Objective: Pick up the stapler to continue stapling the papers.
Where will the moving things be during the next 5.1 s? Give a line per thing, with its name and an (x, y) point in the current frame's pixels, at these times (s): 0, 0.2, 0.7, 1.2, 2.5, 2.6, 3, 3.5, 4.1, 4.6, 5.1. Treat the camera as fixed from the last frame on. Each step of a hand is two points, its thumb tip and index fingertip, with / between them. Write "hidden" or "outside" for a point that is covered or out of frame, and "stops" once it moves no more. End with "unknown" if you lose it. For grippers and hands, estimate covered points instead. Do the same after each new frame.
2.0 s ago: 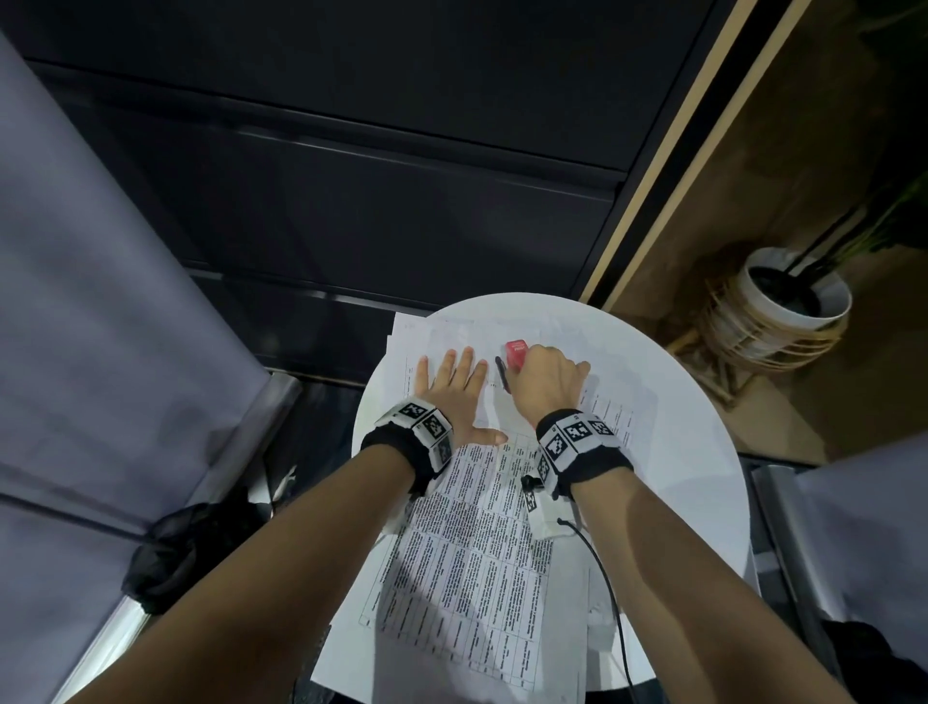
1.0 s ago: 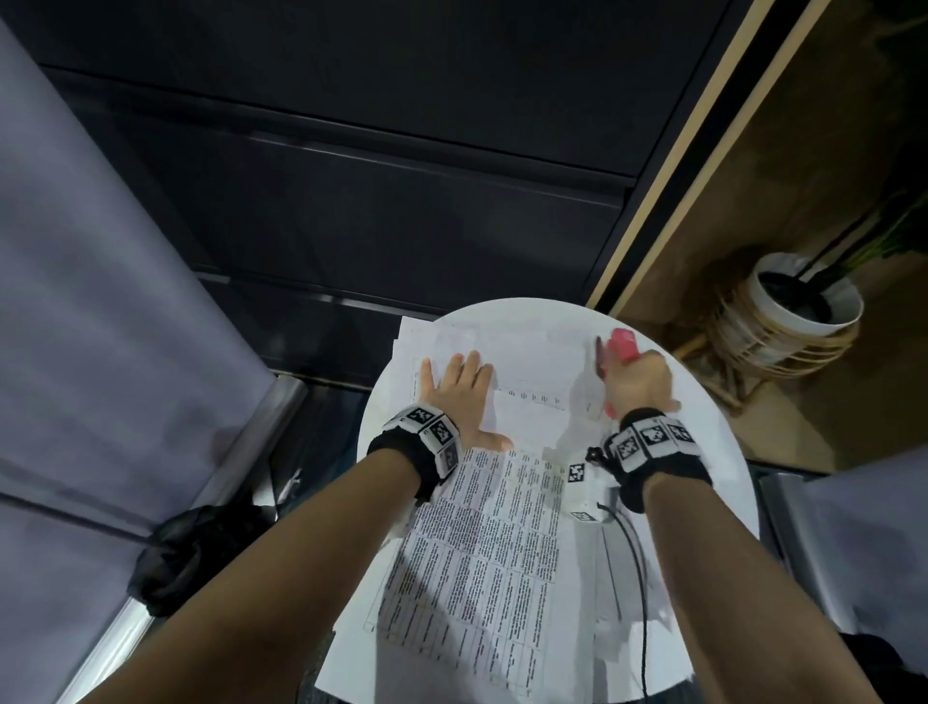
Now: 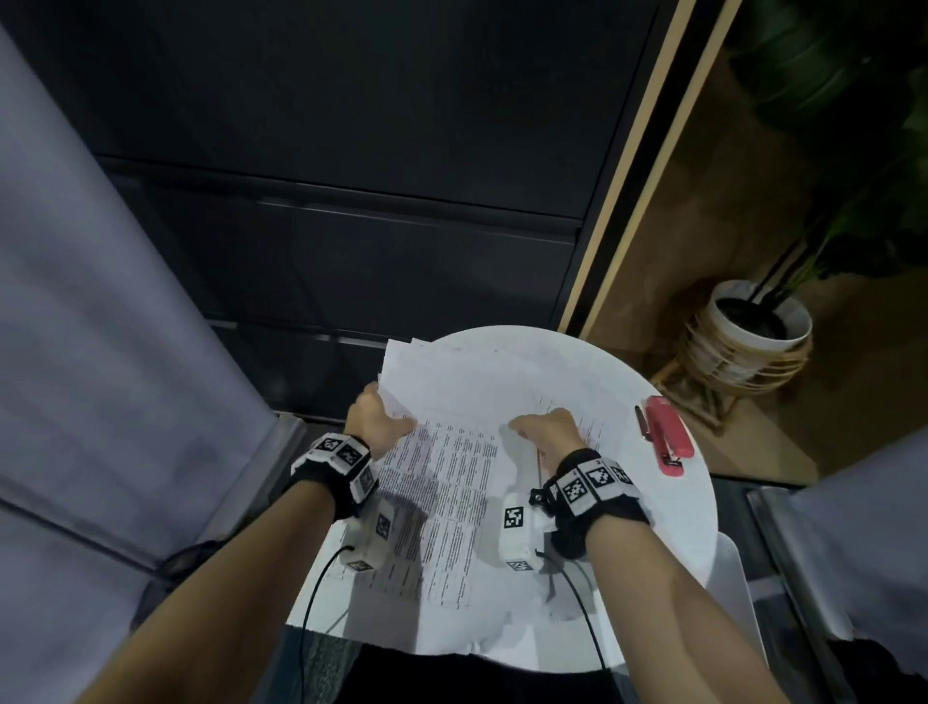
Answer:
stack of printed papers: (447, 482) (445, 480) (448, 458) (459, 435) (499, 335) (505, 343) (492, 388) (498, 405) (505, 393) (520, 340) (752, 374)
stack of printed papers: hidden hidden hidden hidden (515, 521) (515, 521) (515, 521) (515, 521) (515, 521) (515, 521) (525, 457)
left hand: (414, 421)/(387, 395) (409, 423)/(388, 391) (400, 392)/(406, 380) (416, 386)/(398, 356) (369, 307)/(375, 298) (377, 327)/(376, 308) (402, 349)/(392, 319) (411, 358)/(406, 331) (417, 369)/(410, 355) (452, 299)/(456, 285) (480, 466)/(417, 414)
right hand: (510, 427)/(535, 427) (507, 432)/(536, 421) (496, 420)/(525, 421) (521, 394)/(519, 376) (601, 375)/(600, 359) (610, 368)/(611, 349) (615, 385)/(626, 347) (632, 387)/(653, 350) (615, 396)/(623, 377) (610, 314)/(600, 321) (825, 397)/(832, 380)

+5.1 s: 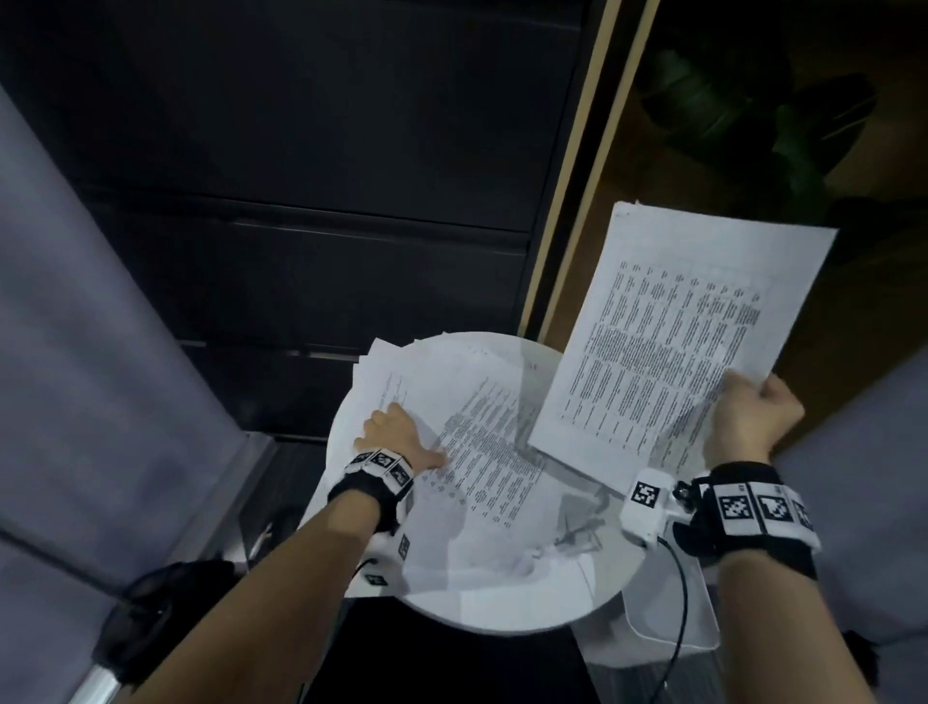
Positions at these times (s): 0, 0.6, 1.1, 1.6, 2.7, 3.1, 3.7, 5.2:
stack of printed papers: (671, 353) (708, 435) (631, 412) (503, 446) (589, 473) (560, 419) stops
stack of printed papers: (490, 443) (464, 441) (461, 441) (395, 452) (431, 442) (431, 442) (383, 452) (415, 264)
left hand: (451, 457)/(392, 414) (404, 448)/(341, 428) (378, 446)/(343, 429) (384, 456)/(328, 422) (379, 445)/(348, 427) (384, 434)/(329, 405) (340, 443)/(313, 459) (353, 295)/(347, 281)
right hand: (734, 372)/(740, 359) (752, 444)/(769, 439) (663, 429)/(662, 419) (546, 439)/(550, 438) (643, 467)/(657, 460) (516, 426)/(540, 418) (461, 439)/(495, 424) (483, 297)/(490, 302)

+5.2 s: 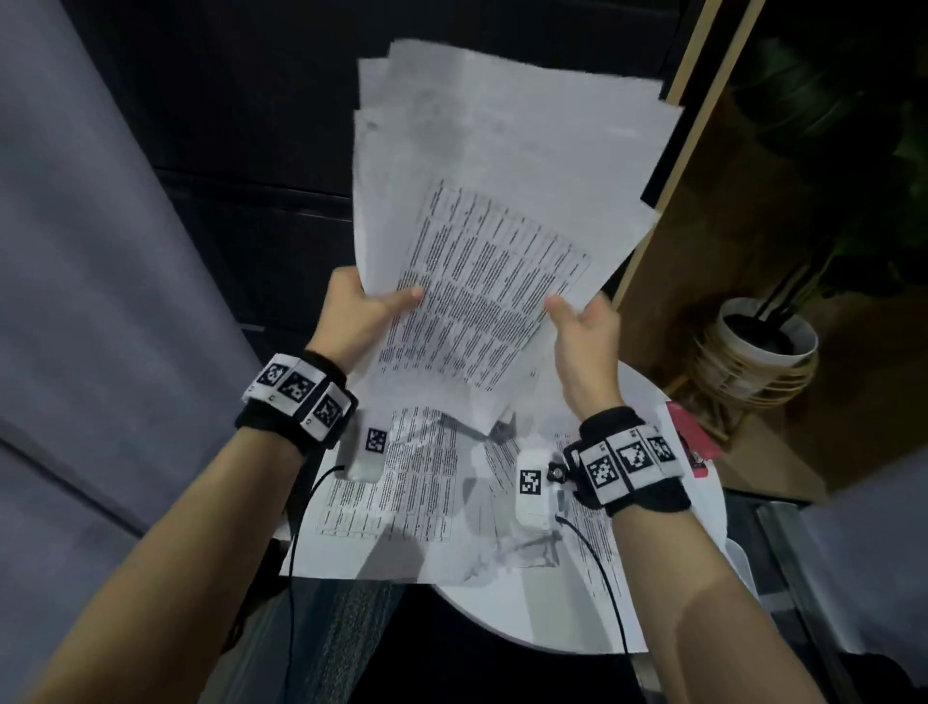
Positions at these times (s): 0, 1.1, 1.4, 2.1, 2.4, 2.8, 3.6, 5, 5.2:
stack of printed papers: (486, 261) (484, 311) (492, 310) (504, 312) (559, 332) (686, 475) (624, 495) (642, 498) (642, 498)
stack of printed papers: (399, 479) (399, 479) (399, 479) (399, 479) (399, 479) (399, 479) (399, 479) (417, 467) (413, 470)
left hand: (421, 291)/(416, 276) (423, 284)/(417, 280) (443, 305)/(436, 312) (437, 285)/(433, 294) (476, 312)/(475, 316) (382, 442)/(316, 399) (368, 436)/(348, 425) (385, 432)/(351, 440) (377, 434)/(346, 439)
right hand: (553, 299)/(558, 304) (552, 318)/(574, 295) (559, 332)/(558, 314) (557, 332)/(581, 307) (622, 351)/(623, 333) (747, 460)/(753, 466) (677, 474)/(689, 469) (501, 447)/(510, 432) (494, 454)/(515, 440)

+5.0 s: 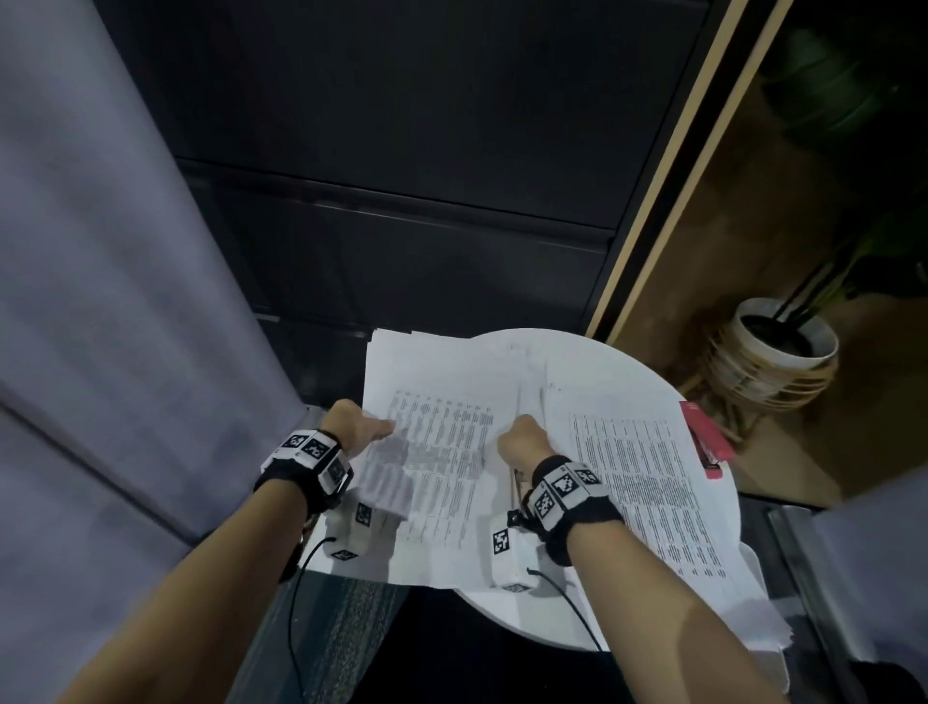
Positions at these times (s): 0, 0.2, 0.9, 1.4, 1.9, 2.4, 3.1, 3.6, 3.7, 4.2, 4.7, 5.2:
stack of printed papers: (432, 459) (427, 462) (431, 451) (439, 453) (445, 445) (454, 462) (458, 452) (482, 401) (490, 372) (511, 331) (505, 283) (515, 324)
left hand: (396, 425)/(362, 432) (389, 426)/(358, 431) (378, 433)/(376, 424) (389, 434)/(388, 416) (389, 426)/(367, 404) (397, 448)/(373, 417) (410, 428)/(374, 414) (418, 342)/(424, 337) (416, 314)/(422, 304) (440, 317)/(423, 309) (417, 308)/(422, 317) (387, 333)/(375, 309)
right hand: (512, 443)/(521, 428) (505, 450)/(526, 436) (510, 445)/(539, 429) (503, 444)/(527, 428) (538, 453)/(530, 439) (514, 458)/(527, 449) (526, 433)/(525, 406) (535, 367)/(533, 345) (545, 335)/(546, 308) (535, 360)/(551, 320) (540, 376)/(545, 367) (581, 364)/(589, 348)

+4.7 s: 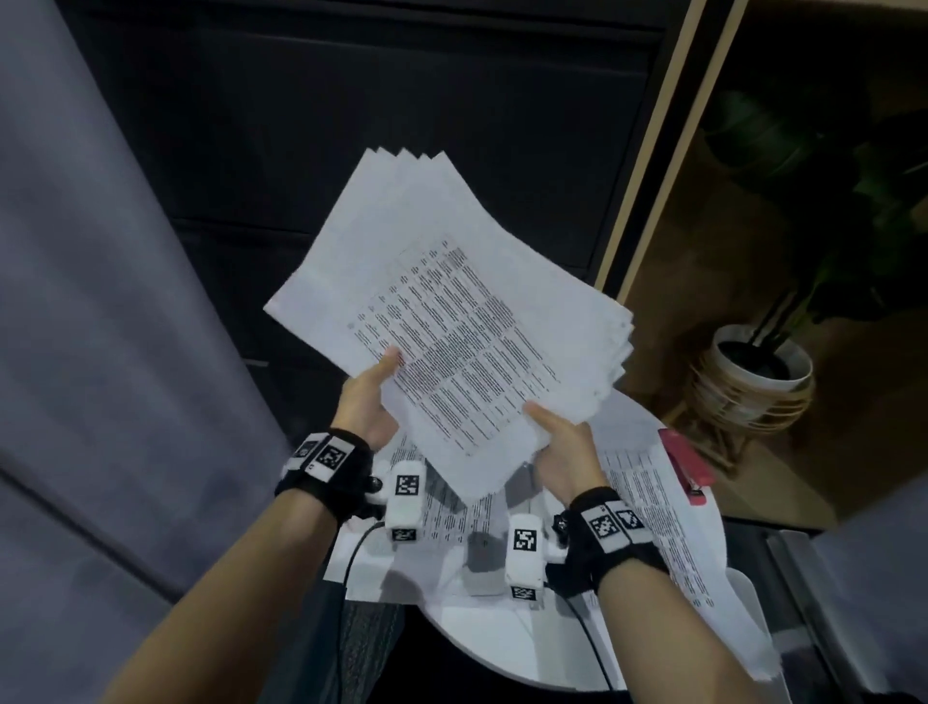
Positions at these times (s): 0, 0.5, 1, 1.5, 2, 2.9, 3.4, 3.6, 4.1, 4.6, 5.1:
stack of printed papers: (452, 334) (462, 373) (461, 397) (462, 397) (459, 412) (461, 429) (462, 415) (467, 414) (466, 404) (480, 410) (485, 339)
left hand: (398, 350)/(404, 358) (370, 376)/(358, 353) (371, 381)/(364, 355) (370, 379)/(368, 358) (376, 387)/(374, 366) (372, 396)/(378, 381) (381, 372)/(375, 350) (386, 390)/(384, 379) (377, 376)/(377, 365) (401, 375)/(404, 369) (436, 357)/(414, 331)
right hand: (519, 411)/(525, 401) (557, 397)/(563, 381) (556, 392)/(566, 372) (561, 393)/(567, 375) (585, 358)/(589, 352) (555, 427)/(577, 394) (579, 399)/(608, 365) (570, 405)/(580, 375) (585, 405)/(604, 367) (518, 388)/(516, 327) (565, 338)/(562, 330)

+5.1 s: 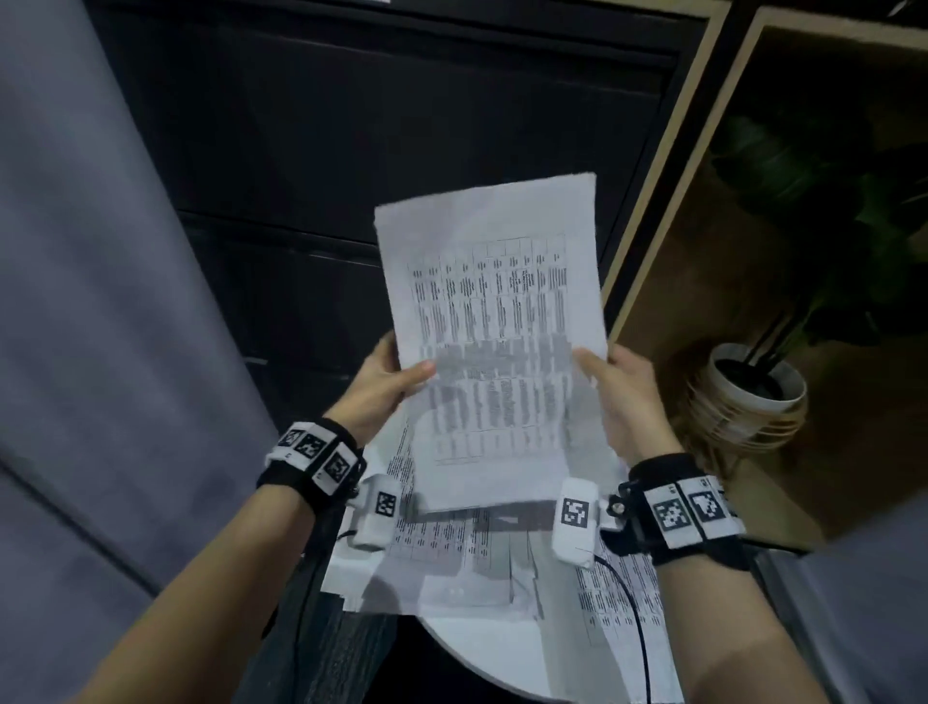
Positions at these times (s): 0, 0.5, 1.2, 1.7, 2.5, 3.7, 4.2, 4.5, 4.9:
stack of printed papers: (493, 348) (497, 334) (505, 367) (615, 490) (629, 545) (585, 582) stops
stack of printed papers: (435, 537) (435, 537) (435, 537) (435, 537) (435, 537) (462, 489) (456, 401) (479, 347) (504, 380)
left hand: (445, 364)/(421, 337) (451, 344)/(436, 337) (472, 363)/(458, 371) (554, 455)/(544, 446) (568, 522)/(528, 481) (400, 476)/(385, 470) (389, 391)/(392, 375) (419, 318)/(395, 306) (419, 371)/(416, 356)
right hand: (573, 350)/(569, 342) (545, 374)/(581, 353) (535, 404)/(557, 383) (673, 485)/(661, 480) (661, 532)/(685, 526) (544, 535)/(564, 483) (493, 418)/(514, 398) (543, 345)/(566, 331) (508, 412)/(544, 374)

